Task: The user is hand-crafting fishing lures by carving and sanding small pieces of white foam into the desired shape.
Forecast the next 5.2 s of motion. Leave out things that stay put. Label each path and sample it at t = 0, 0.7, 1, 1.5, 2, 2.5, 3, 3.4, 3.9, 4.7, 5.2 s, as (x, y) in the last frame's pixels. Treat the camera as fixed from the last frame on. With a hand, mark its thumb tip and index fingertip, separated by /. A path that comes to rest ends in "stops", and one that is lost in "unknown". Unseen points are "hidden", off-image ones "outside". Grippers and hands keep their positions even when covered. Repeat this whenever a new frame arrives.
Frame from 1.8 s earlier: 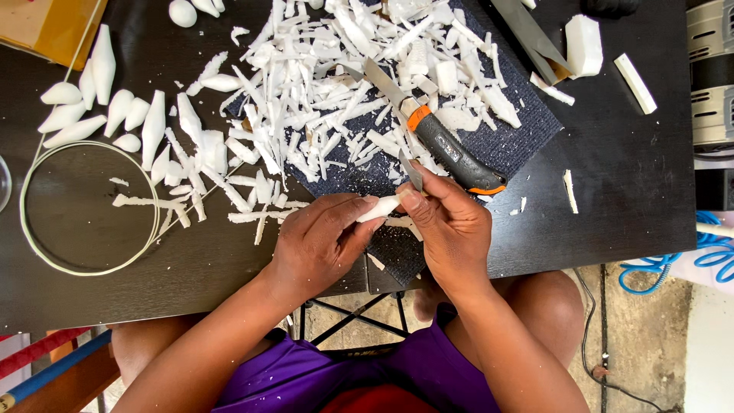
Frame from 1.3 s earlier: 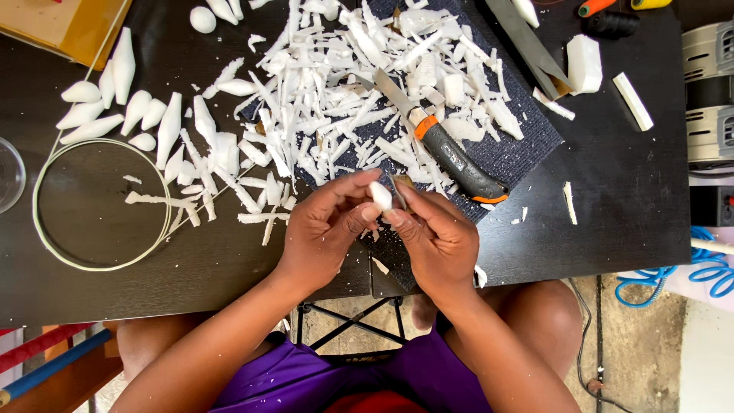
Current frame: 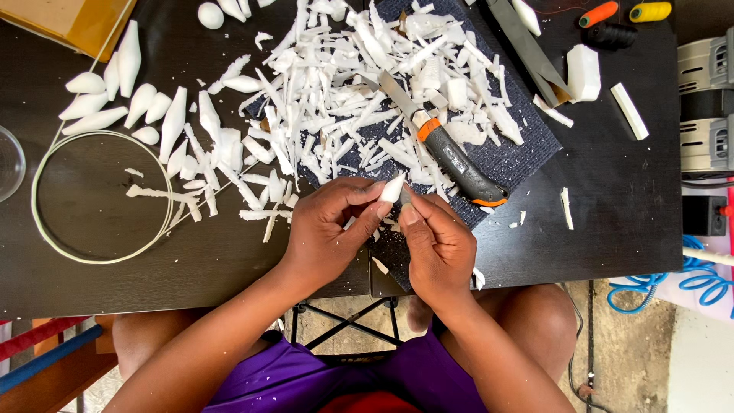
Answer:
small tapered white foam lure body: (392, 189) (388, 186) (383, 190) (381, 192) (378, 192) (369, 183) (364, 184) stops
small folded gray sandpaper piece: (405, 195) (403, 194) (399, 195) (401, 187) (396, 184) (388, 176) (380, 175) (373, 178) (378, 174) (378, 178) (373, 184)
left hand: (384, 205)/(382, 186) (374, 201)/(379, 175) (375, 202)/(378, 164) (372, 200)/(373, 188) (377, 201)/(373, 190) (361, 191)/(361, 186) (358, 191)/(358, 194) stops
right hand: (409, 210)/(405, 184) (411, 213)/(407, 187) (406, 214)/(402, 190) (405, 211)/(398, 183) (404, 207)/(392, 180) (396, 189)/(386, 170) (385, 195)/(372, 180) (385, 200)/(368, 185) (383, 192)/(366, 175) (380, 194)/(366, 185) (379, 204)/(361, 203)

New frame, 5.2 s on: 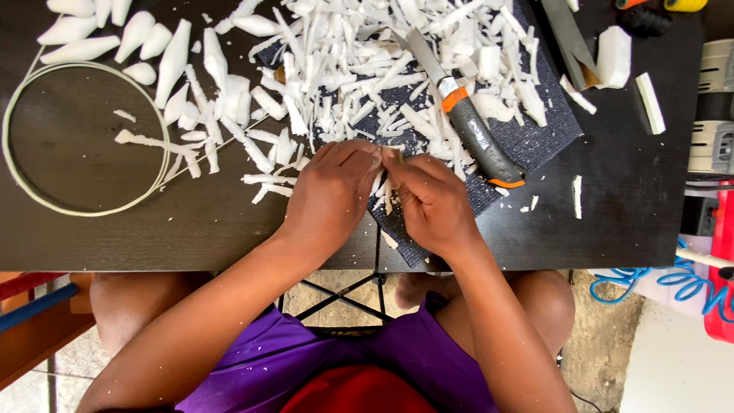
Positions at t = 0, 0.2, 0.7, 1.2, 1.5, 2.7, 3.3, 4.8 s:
small folded gray sandpaper piece: (395, 151) (401, 143) (396, 149) (405, 141) (405, 142) (415, 137) (413, 138) (407, 142)
left hand: (373, 160)/(375, 164) (375, 157)/(373, 164) (374, 158)/(374, 162) (375, 159)/(372, 164) (377, 159)/(375, 163) (383, 160)/(380, 151) stops
right hand: (398, 174)/(380, 171) (403, 164)/(389, 148) (399, 168)/(383, 152) (415, 166)/(396, 144) (410, 162)/(398, 138) (419, 163)/(407, 138) (416, 161)/(403, 137) (409, 162)/(397, 143)

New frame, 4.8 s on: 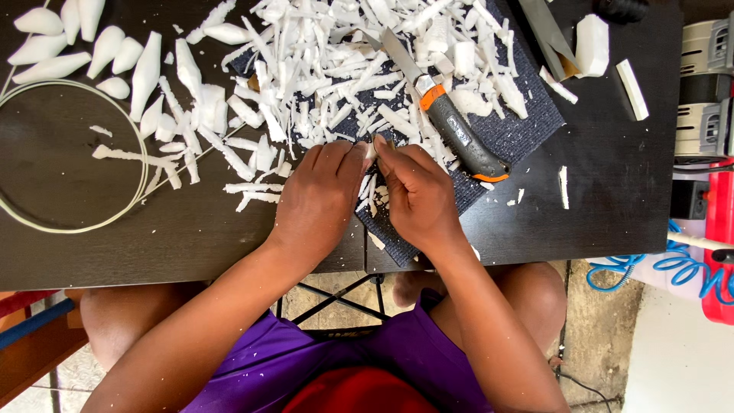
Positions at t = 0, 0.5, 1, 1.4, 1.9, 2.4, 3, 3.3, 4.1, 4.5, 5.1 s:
small tapered white foam lure body: (368, 151) (367, 149) (371, 151) (369, 152) (364, 151) (373, 151) (375, 150) (380, 155) (381, 155) (389, 149) (376, 152)
small folded gray sandpaper piece: (387, 142) (382, 146) (387, 140) (387, 142) (389, 140) (391, 138) (394, 140) (417, 135) (422, 156) (415, 157) (397, 137)
left hand: (364, 160)/(361, 147) (364, 158)/(361, 150) (367, 158)/(360, 149) (366, 159)/(358, 151) (367, 159)/(359, 151) (369, 158)/(362, 147) (370, 158)/(360, 150) (373, 163)/(372, 148) (374, 161)/(376, 124) (378, 165)/(384, 125) (372, 171)/(374, 135)
right hand: (390, 163)/(376, 144) (390, 166)/(376, 147) (393, 160)/(379, 141) (392, 161)/(377, 142) (396, 164)/(379, 143) (397, 156)/(385, 134) (402, 161)/(388, 137) (420, 150)/(419, 122) (402, 175)/(420, 134) (393, 176)/(419, 133) (396, 158)/(394, 132)

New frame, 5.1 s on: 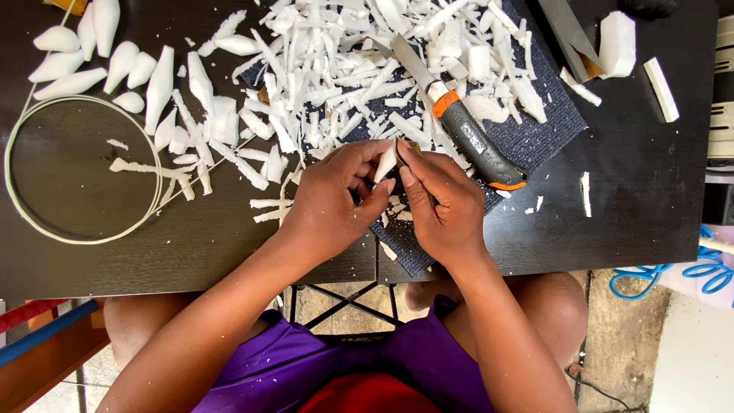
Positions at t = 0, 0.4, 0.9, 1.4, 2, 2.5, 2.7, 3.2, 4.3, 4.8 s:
left hand: (382, 183)/(383, 146) (378, 170)/(379, 157) (377, 167)/(376, 156) (377, 167)/(374, 159) (377, 167)/(376, 156) (378, 166)/(374, 157) (377, 167)/(376, 158) (378, 164)/(372, 161) (378, 161)/(374, 160) (379, 164)/(380, 153)
right hand: (405, 170)/(403, 144) (407, 169)/(396, 143) (405, 175)/(391, 152) (405, 176)/(387, 153) (419, 175)/(394, 152) (418, 176)/(388, 155) (420, 176)/(392, 147) (420, 180)/(386, 155) (424, 174)/(395, 143) (430, 166)/(403, 139)

